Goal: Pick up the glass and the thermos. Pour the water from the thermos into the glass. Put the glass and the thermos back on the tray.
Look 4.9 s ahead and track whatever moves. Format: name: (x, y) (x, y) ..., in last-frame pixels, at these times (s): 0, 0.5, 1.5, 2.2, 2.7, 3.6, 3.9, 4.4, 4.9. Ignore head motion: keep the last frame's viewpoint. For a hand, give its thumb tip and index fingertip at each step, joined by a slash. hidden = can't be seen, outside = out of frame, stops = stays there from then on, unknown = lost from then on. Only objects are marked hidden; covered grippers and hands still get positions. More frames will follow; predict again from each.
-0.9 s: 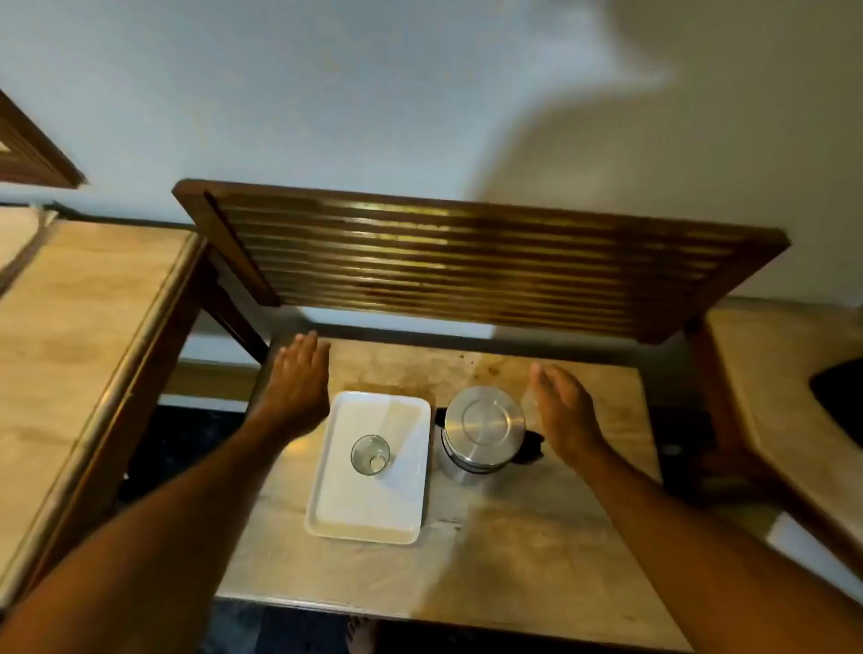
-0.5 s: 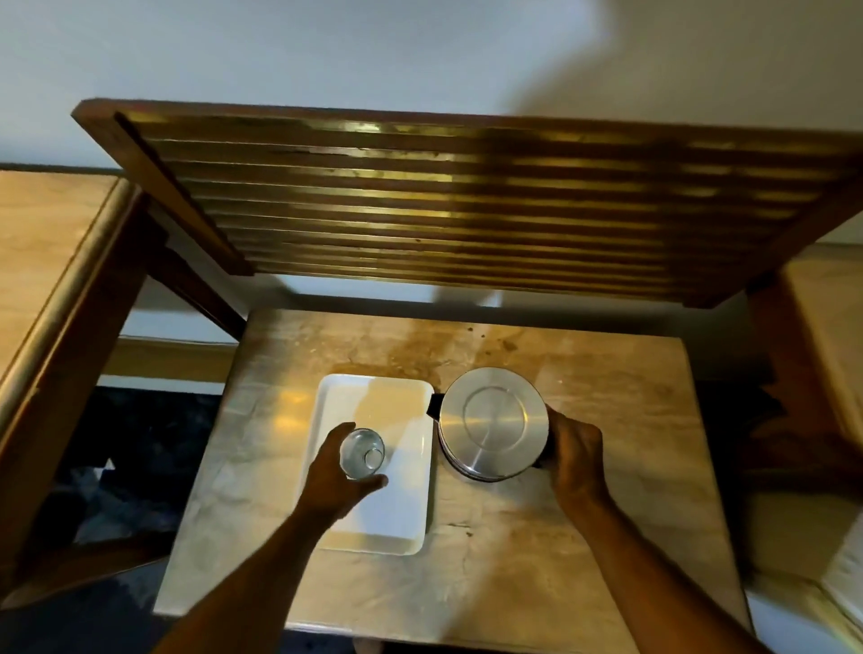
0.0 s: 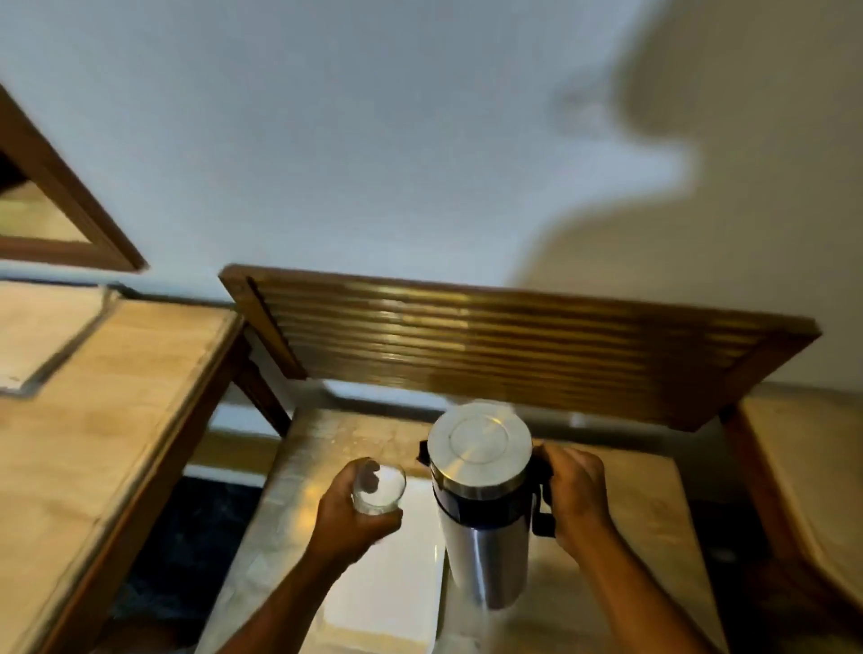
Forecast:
clear drinking glass: (379, 491) (100, 250) hidden hidden outside hidden outside (378, 350) (415, 493)
steel thermos with a dark blue band: (484, 510) (600, 98) hidden hidden hidden hidden hidden (521, 391) (512, 485)
left hand: (398, 522)/(380, 472) (312, 296)/(281, 193) (338, 81)/outside (351, 91)/outside (382, 87)/outside (316, 33)/outside (330, 78)/outside (421, 399)/(391, 330) (437, 516)/(407, 481)
right hand: (533, 456)/(532, 476) outside unknown

